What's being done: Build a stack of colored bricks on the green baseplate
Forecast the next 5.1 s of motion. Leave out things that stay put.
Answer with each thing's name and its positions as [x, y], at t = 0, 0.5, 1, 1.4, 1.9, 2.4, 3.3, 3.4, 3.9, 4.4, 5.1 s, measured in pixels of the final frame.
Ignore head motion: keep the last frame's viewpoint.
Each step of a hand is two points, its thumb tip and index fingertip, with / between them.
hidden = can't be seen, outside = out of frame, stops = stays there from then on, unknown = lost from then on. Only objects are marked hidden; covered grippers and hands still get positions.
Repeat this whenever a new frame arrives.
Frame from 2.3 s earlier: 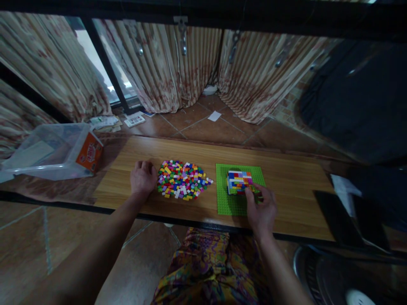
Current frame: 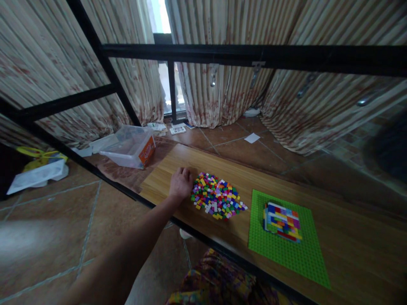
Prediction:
small light pink brick: [245, 208] [245, 208] [245, 207] [257, 224] [282, 225] [283, 223] [288, 225] [287, 224] hidden hidden hidden
small lilac brick: hidden hidden hidden hidden hidden hidden [243, 205] [243, 205] [243, 205] [243, 202] [272, 225]

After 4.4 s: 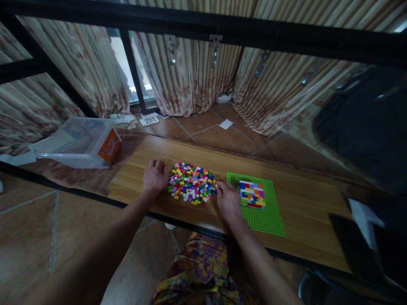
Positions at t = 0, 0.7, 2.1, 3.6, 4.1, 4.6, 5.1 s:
small lilac brick: [218, 186] [241, 201] [251, 195] hidden hidden hidden hidden
small orange-red brick: hidden hidden hidden [215, 183] [216, 180] [244, 192] [247, 189]
right hand: [220, 188]/[213, 185] [244, 205]/[239, 201] [253, 197]/[255, 195] [219, 187]/[211, 188] [219, 183]/[214, 185] [245, 196]/[242, 194] [247, 193]/[245, 192]

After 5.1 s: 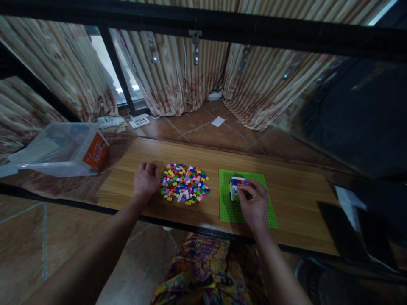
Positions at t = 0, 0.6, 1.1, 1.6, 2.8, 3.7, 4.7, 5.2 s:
small yellow brick: hidden hidden [207, 179] [207, 179] [235, 190] [234, 187] [237, 186] hidden
right hand: [239, 189]/[238, 188] [243, 186]/[244, 183] [240, 187]/[241, 184] [230, 185]/[226, 181] [236, 193]/[232, 190] [236, 188]/[234, 187] [237, 184]/[239, 187] [235, 189]/[232, 187]

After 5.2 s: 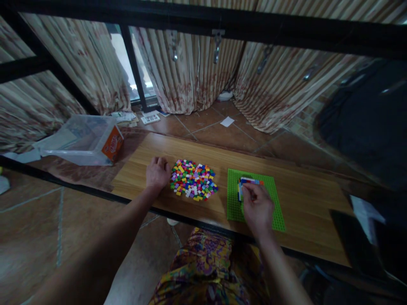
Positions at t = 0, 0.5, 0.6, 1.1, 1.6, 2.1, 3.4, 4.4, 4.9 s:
small purple brick: [216, 188] [216, 188] [216, 189] [219, 192] [245, 203] [252, 197] [252, 195] hidden hidden
right hand: [245, 188]/[241, 186] [219, 190]/[215, 188] [219, 190]/[215, 189] [220, 193]/[218, 194] [245, 208]/[243, 204] [256, 202]/[252, 197] [256, 197]/[255, 194] [267, 198]/[264, 193] [250, 198]/[248, 192]

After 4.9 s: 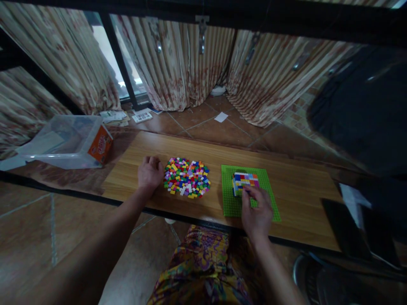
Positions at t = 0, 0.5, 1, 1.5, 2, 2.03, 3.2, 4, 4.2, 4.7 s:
small crimson brick: [208, 191] [208, 191] [209, 191] [241, 197] [245, 190] [245, 190] [249, 195] [248, 198] [251, 198] [251, 193]
right hand: [244, 193]/[242, 188] [209, 189]/[207, 186] [213, 189]/[211, 191] [243, 201]/[238, 198] [246, 192]/[244, 191] [246, 192]/[244, 191] [251, 195]/[251, 198] [249, 200]/[246, 200] [253, 200]/[249, 198] [253, 197]/[249, 193]

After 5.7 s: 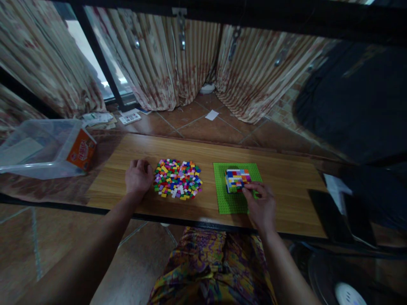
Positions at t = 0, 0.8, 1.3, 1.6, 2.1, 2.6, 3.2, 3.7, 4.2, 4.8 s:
small pink brick: hidden hidden [199, 183] [199, 183] [201, 183] [236, 183] [237, 181] [236, 182] hidden hidden
right hand: [245, 188]/[244, 187] [240, 184]/[241, 186] [216, 193]/[211, 191] [201, 188]/[196, 184] [204, 187]/[200, 187] [238, 186]/[236, 184] [238, 184]/[237, 182] [238, 184]/[238, 181] [237, 188]/[243, 178] [235, 193]/[239, 183]

